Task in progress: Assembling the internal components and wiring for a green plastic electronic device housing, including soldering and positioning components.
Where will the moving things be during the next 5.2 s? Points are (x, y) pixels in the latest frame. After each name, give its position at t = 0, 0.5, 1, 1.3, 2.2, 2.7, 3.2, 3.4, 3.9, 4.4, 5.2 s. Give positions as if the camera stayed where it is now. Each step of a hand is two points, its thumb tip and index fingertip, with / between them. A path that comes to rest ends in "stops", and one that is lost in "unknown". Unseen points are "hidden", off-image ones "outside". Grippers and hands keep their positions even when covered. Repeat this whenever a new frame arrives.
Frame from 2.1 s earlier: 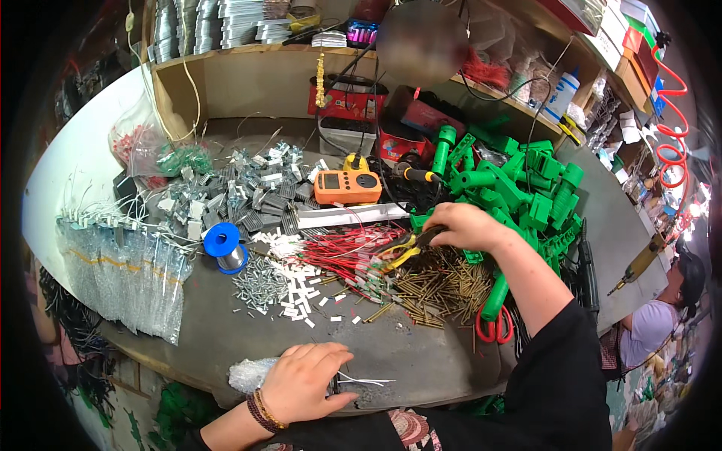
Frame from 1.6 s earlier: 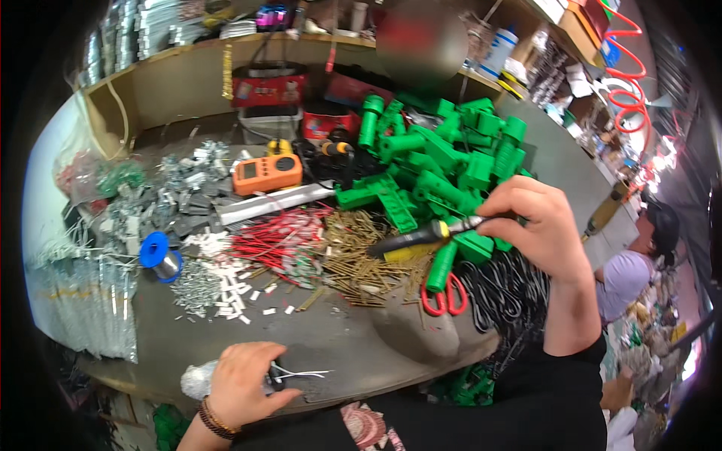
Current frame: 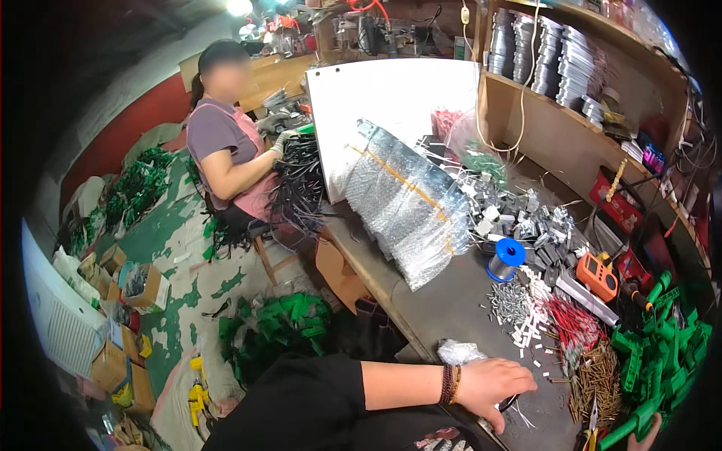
green plastic housing half: hidden (605, 421) (515, 376) (529, 405) (547, 382) (540, 387) (547, 395) (550, 400) (540, 393) (557, 400) (538, 395)
long brass screw: hidden hidden hidden hidden (583, 404) (559, 409) (575, 422) (561, 414) (546, 403) hidden hidden
left hand: (492, 427)/(530, 385) (586, 436)/(626, 381) (525, 377)/(529, 349) (514, 393)/(527, 377) (527, 385)/(540, 357) (516, 401)/(529, 373) (525, 409)/(538, 382) (533, 419)/(549, 390) (527, 411)/(538, 384) (517, 424)/(545, 372) (505, 431)/(544, 391)

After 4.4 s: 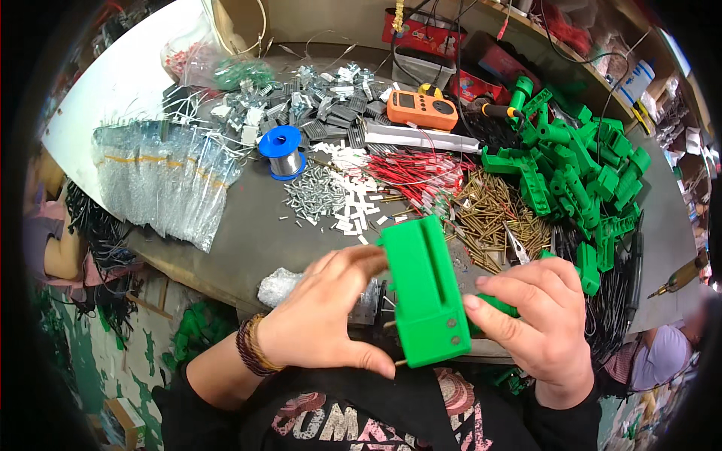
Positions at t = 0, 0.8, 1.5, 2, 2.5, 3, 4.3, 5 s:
green plastic housing half: (434, 299) (413, 286) (427, 302) (422, 304) (434, 304) (434, 306) (423, 300) (420, 300)
black electric screwdriver: (635, 271) (635, 271) (638, 251) (614, 295) (537, 326) (529, 326) (545, 316) (531, 303)
left hand: (402, 351)/(397, 264) (416, 341)/(425, 276) (418, 331)/(422, 295) (418, 327)/(419, 294) (434, 326)/(435, 291) (431, 329)/(432, 294) (397, 303)/(394, 242) (397, 307)/(393, 241)
right hand: (491, 325)/(470, 303) (450, 320)/(442, 296) (631, 272)/(645, 275) (615, 302)/(622, 265) (559, 335)/(571, 295) (552, 332)/(564, 295) (582, 315)/(588, 271) (567, 298)/(571, 268)

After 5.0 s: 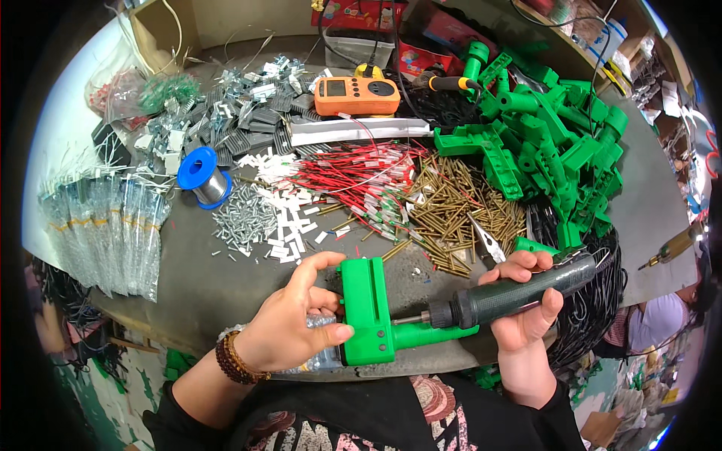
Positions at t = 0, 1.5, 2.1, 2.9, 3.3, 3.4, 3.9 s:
green plastic housing half: (379, 321) (392, 328) stops
bubble-wrapped heating plate with white leads: (299, 350) (283, 323) (308, 313) (309, 309) (301, 319) stops
black electric screwdriver: (510, 295) (617, 267) stops
left hand: (352, 336)/(338, 259) (349, 359)/(375, 345) (304, 333)/(294, 297) (307, 328)/(293, 298) (298, 336)/(283, 308) (292, 337)/(278, 309) (284, 343)/(271, 295)
right hand: (550, 304)/(552, 265) (605, 267)/(618, 246) (505, 316)/(511, 304) (504, 311)/(507, 303) (465, 381)/(465, 379) (457, 384)/(457, 379) (430, 412)/(430, 406)

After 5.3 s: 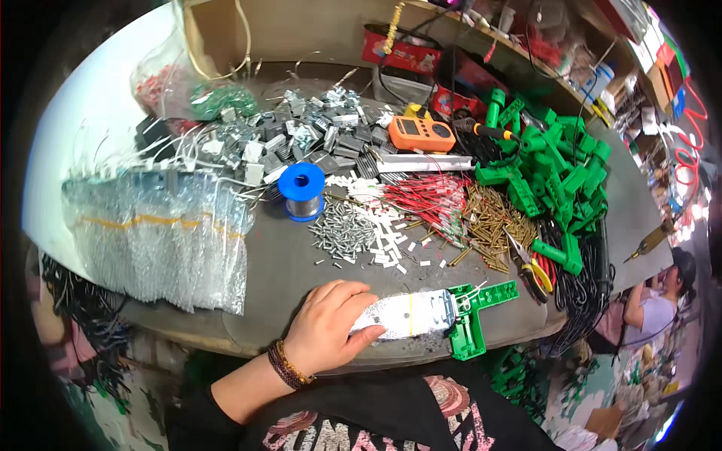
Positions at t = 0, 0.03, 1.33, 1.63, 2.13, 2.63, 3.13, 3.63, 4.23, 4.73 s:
green plastic housing half: (470, 311) (470, 311) (470, 311) (470, 311) (460, 300) (455, 322) stops
bubble-wrapped heating plate with white leads: (400, 316) (403, 315) (380, 309) (372, 304) (364, 304) (354, 307) stops
indicator light with red and black wires: hidden hidden hidden hidden (477, 232) (488, 307) (482, 291) (466, 266) (467, 270) (472, 268)
left hand: (378, 329)/(371, 298) (378, 328)/(372, 297) (428, 327)/(435, 284) (446, 317)/(440, 295) (452, 321)/(439, 308) (442, 270)/(433, 272) (448, 268)/(439, 268) stops
right hand: (479, 388)/(477, 384) (483, 384)/(481, 380) (418, 153)/(424, 149) (441, 121)/(441, 117) (480, 238)/(480, 231) (473, 295)/(461, 285) (470, 293)/(464, 286) (457, 296)/(459, 285) (488, 305)/(475, 295) (483, 311)/(479, 303)

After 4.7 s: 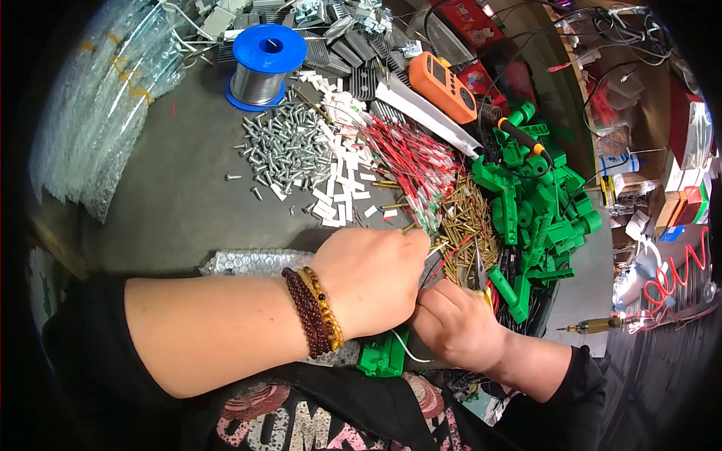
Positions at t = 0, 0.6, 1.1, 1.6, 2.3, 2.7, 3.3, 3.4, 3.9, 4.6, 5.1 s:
bubble-wrapped heating plate with white leads: (259, 265) (262, 266) (266, 268) (292, 290) (314, 299) (309, 295) (328, 320) (328, 320) (313, 303) (323, 297) (328, 302)
indicator light with red and black wires: (434, 276) (421, 290) (410, 301) (426, 309) (426, 306) (413, 295) (396, 307) (400, 290) (408, 292) (416, 295) (423, 297)
left hand: (414, 267)/(403, 260) (416, 270)/(406, 263) (401, 292)/(398, 278) (392, 307)/(395, 298) (402, 318)/(415, 307) (392, 308)/(400, 304) (400, 303)/(391, 300) (354, 360)/(329, 365) (399, 304)/(395, 294) (396, 307)/(414, 291) (404, 306)/(419, 298)
right hand: (426, 332)/(427, 322) (400, 315)/(411, 301) (417, 323)/(422, 299) (432, 316)/(436, 308) (441, 294)/(429, 303) (443, 285)/(437, 289) (389, 308)/(396, 301) (395, 305)/(400, 297) (410, 302)/(401, 291) (410, 313)/(408, 302) (415, 316)/(417, 306)

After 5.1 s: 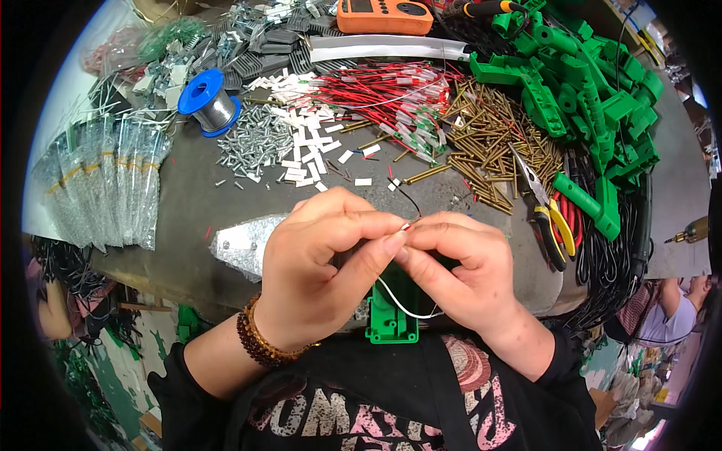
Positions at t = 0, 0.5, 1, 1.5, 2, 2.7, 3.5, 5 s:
bubble-wrapped heating plate with white leads: (254, 248) (241, 245) (254, 242) (256, 240) (256, 247) (255, 256) (248, 252) (234, 253)
indicator light with red and black wires: (406, 227) (415, 245) (432, 236) (419, 258) (432, 268) (417, 267) (416, 249) (373, 215)
small white insulating sleeve: hidden hidden hidden hidden hidden (374, 157) (451, 247) (375, 207)
left hand: (386, 243)/(395, 229) (390, 258)/(396, 247) (410, 248)/(397, 232) (403, 261)/(387, 253) (414, 284)/(402, 272) (410, 278)/(403, 264) (403, 264)/(399, 251) (366, 233)/(357, 226)
right hand: (404, 253)/(404, 240) (439, 260)/(441, 251) (432, 251)/(440, 246) (432, 265)/(443, 261) (439, 272)/(447, 268) (383, 156)/(387, 150) (458, 262)/(455, 245) (414, 210)/(408, 194)

